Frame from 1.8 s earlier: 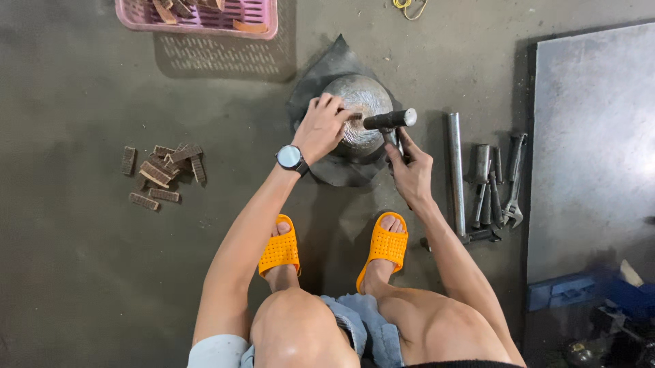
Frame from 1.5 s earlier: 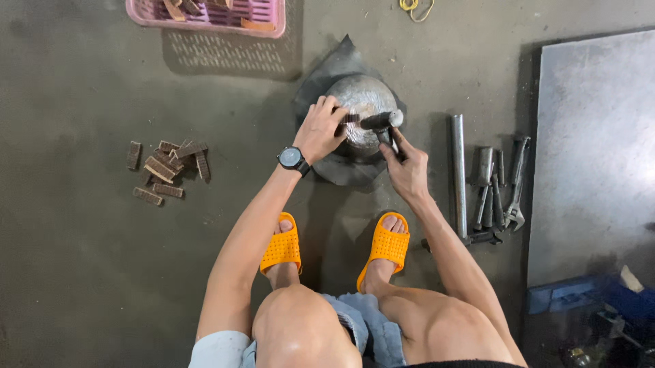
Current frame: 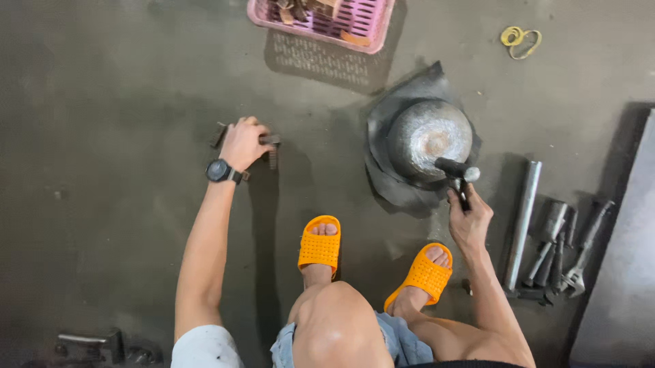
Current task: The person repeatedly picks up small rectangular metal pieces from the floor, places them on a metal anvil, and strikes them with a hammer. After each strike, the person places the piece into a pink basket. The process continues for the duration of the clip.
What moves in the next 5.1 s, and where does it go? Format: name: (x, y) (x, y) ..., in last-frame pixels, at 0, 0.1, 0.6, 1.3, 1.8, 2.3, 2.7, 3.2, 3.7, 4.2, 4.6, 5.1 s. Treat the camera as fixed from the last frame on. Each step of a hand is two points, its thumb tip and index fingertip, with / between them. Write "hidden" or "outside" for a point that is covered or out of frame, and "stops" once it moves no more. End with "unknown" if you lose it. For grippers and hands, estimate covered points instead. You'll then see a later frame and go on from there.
hammer with dark head: (458, 178) (459, 179) (476, 172) (463, 153) (451, 156) (478, 165) (468, 160) (462, 166) (454, 172) (460, 172) (484, 174) (469, 163)
ribbed copper-colored metal strip: (266, 139) (271, 137) (436, 147) (435, 145) (425, 142) (438, 145) (426, 142) (385, 88) hidden hidden hidden hidden
ribbed copper-colored metal strip: hidden hidden hidden hidden hidden hidden hidden hidden hidden (310, 101) (429, 147) (424, 140)
left hand: (272, 150)/(266, 137) (279, 140)/(271, 134) (440, 145)/(431, 144) (435, 128)/(422, 144) (415, 151)/(414, 142) (427, 154)/(434, 146) (422, 145)/(421, 141) (383, 91)/(379, 87) (242, 102)/(222, 86) (325, 99)/(317, 94) (440, 157)/(445, 140) (433, 140)/(430, 139)
right hand: (452, 192)/(457, 186) (456, 193)/(459, 187) (470, 190)/(483, 175) (459, 170)/(471, 152) (452, 174)/(461, 157) (471, 182)/(486, 166) (462, 174)/(473, 162) (458, 183)/(470, 169) (450, 188)/(459, 174) (455, 186)/(467, 174) (475, 190)/(491, 175) (461, 175)/(465, 170)

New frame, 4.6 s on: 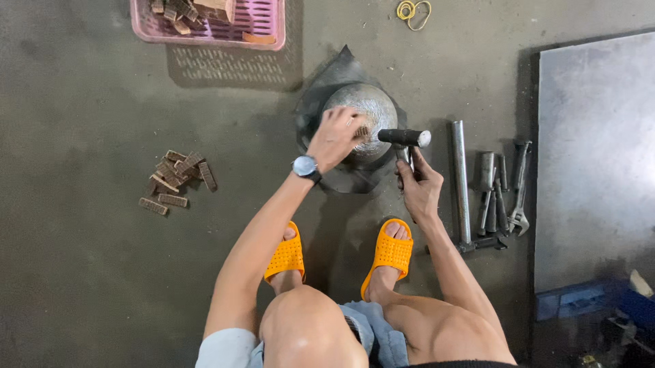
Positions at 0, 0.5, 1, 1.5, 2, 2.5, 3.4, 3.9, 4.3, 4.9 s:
hammer with dark head: (403, 145) (385, 138) (372, 134) (392, 134) (384, 135) (387, 135) (384, 151) (396, 142) (390, 134) (376, 139)
ribbed copper-colored metal strip: (359, 132) (349, 126) (348, 129) (356, 131) (352, 127) (337, 113) (250, 8) hidden hidden hidden
ribbed copper-colored metal strip: hidden hidden hidden hidden hidden hidden (161, 157) (326, 124) (356, 129) (354, 129)
left hand: (364, 139)/(365, 122) (346, 124)/(345, 124) (346, 133)/(339, 130) (352, 135)/(363, 126) (348, 134)/(344, 129) (336, 117)/(331, 110) (172, 158)/(165, 154) (322, 124)/(322, 122) (353, 134)/(348, 128) (354, 130)/(347, 136)
right hand: (399, 163)/(410, 144) (381, 151)/(383, 145) (379, 150)/(380, 129) (391, 152)/(401, 133) (382, 151)/(389, 133) (386, 153)/(394, 137) (384, 166)/(386, 152) (397, 158)/(403, 143) (390, 152)/(398, 134) (376, 152)/(383, 133)

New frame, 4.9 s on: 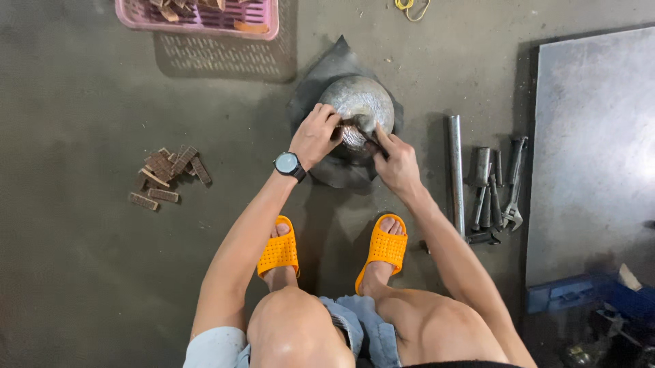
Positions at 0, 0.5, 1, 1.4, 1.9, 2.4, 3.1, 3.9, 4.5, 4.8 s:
hammer with dark head: (368, 132) (383, 125) (383, 132) (365, 132) (378, 129) (385, 149) (386, 148) (402, 160) (396, 162) (399, 152)
ribbed copper-colored metal strip: hidden hidden hidden hidden hidden hidden (192, 155) (255, 162) (300, 167) (320, 132)
left hand: (347, 123)/(339, 129) (347, 141)/(342, 128) (343, 132)/(342, 120) (342, 126)/(336, 127) (337, 126)/(333, 122) (155, 46)/(137, 31) (188, 163)/(180, 157) (297, 153)/(291, 145) (300, 170)/(293, 168) (311, 136)/(314, 133)
right hand: (369, 145)/(376, 126) (380, 143)/(388, 123) (382, 150)/(391, 133) (368, 145)/(372, 129) (377, 147)/(382, 129) (383, 164)/(390, 150) (386, 163)/(391, 147) (406, 177)/(410, 162) (399, 179)/(403, 163) (399, 169)/(406, 153)

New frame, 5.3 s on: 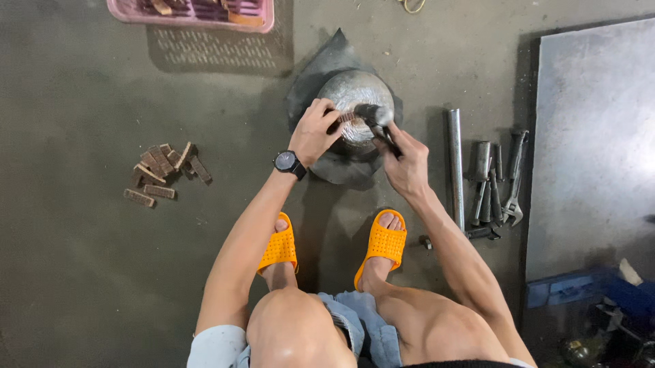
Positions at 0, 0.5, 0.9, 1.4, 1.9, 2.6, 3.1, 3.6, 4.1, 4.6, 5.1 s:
hammer with dark head: (377, 124) (376, 126) (370, 122) (390, 126) (369, 126) (383, 143) (382, 149) (392, 137) (382, 127) (367, 128) (383, 119)
ribbed copper-colored metal strip: (344, 118) (345, 115) (345, 116) (352, 121) (346, 123) outside outside outside hidden hidden hidden
ribbed copper-colored metal strip: hidden hidden hidden hidden hidden hidden (124, 151) (318, 115) (346, 118) stops
left hand: (343, 124)/(338, 119) (337, 122)/(333, 120) (337, 121)/(336, 117) (339, 127)/(342, 119) (348, 119)/(342, 123) (267, 41)/outside (147, 146)/(131, 149) (320, 123)/(312, 118) (344, 124)/(338, 119) (340, 122)/(338, 117) (357, 137)/(342, 121)
right hand: (378, 141)/(384, 123) (372, 139)/(378, 132) (373, 136)/(378, 116) (391, 144)/(399, 124) (372, 140)/(377, 126) (381, 159)/(388, 143) (380, 164)/(382, 159) (390, 156)/(399, 138) (379, 143)/(381, 134) (375, 139)/(373, 119) (382, 137)/(389, 116)

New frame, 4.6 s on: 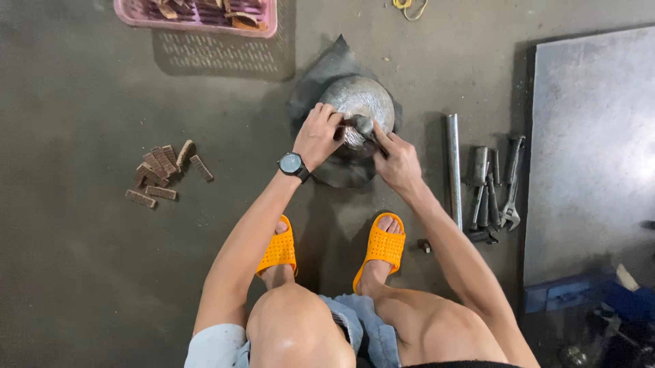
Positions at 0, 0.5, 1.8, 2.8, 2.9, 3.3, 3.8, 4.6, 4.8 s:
hammer with dark head: (367, 133) (383, 124) (378, 140) (396, 137) (396, 135) (379, 139) (369, 128) (393, 134) (385, 132)
ribbed copper-colored metal strip: (347, 122) (349, 125) (264, 29) hidden hidden hidden hidden hidden hidden
ribbed copper-colored metal strip: (184, 153) (184, 153) (184, 153) (350, 126) (352, 124) (348, 124) (345, 125) (353, 126) (348, 123)
left hand: (340, 127)/(339, 122) (357, 141)/(343, 126) (285, 53)/(238, 6) (350, 124)/(346, 122) (352, 126)/(344, 116) (352, 127)/(347, 126) (345, 131)/(339, 126) (341, 133)/(344, 123) (347, 130)/(343, 123)
right hand: (375, 144)/(373, 125) (382, 142)/(389, 122) (376, 155)/(382, 140) (394, 154)/(403, 136) (394, 153)/(402, 134) (373, 149)/(377, 150) (372, 141)/(376, 121) (393, 152)/(402, 134) (381, 148)/(387, 133)

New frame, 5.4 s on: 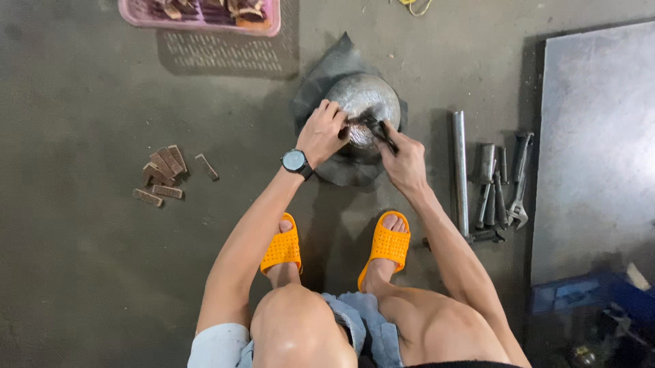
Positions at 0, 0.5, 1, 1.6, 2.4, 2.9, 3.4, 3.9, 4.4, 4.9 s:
hammer with dark head: (375, 126) (384, 153) (383, 154) (386, 137) (384, 125) (394, 132) (392, 134) (380, 146) (380, 151) (388, 154)
ribbed copper-colored metal strip: (207, 167) (207, 167) (226, 156) (351, 126) (352, 123) (360, 125) (354, 123) (260, 39) hidden hidden
ribbed copper-colored metal strip: hidden hidden hidden hidden hidden hidden hidden hidden (124, 170) (172, 164)
left hand: (347, 126)/(343, 122) (177, 43)/(156, 34) (226, 162)/(222, 159) (349, 130)/(343, 124) (344, 129)/(340, 125) (357, 125)/(365, 122) (352, 127)/(346, 121) (279, 55)/(239, 21) (133, 159)/(125, 164) (178, 163)/(173, 162)
right hand: (379, 141)/(384, 122) (381, 165)/(388, 161) (381, 167)/(386, 156) (384, 155)/(393, 138) (382, 140)/(388, 126) (392, 150)/(401, 133) (385, 148)/(389, 142) (379, 162)/(385, 141) (377, 167)/(379, 156) (385, 168)/(394, 156)

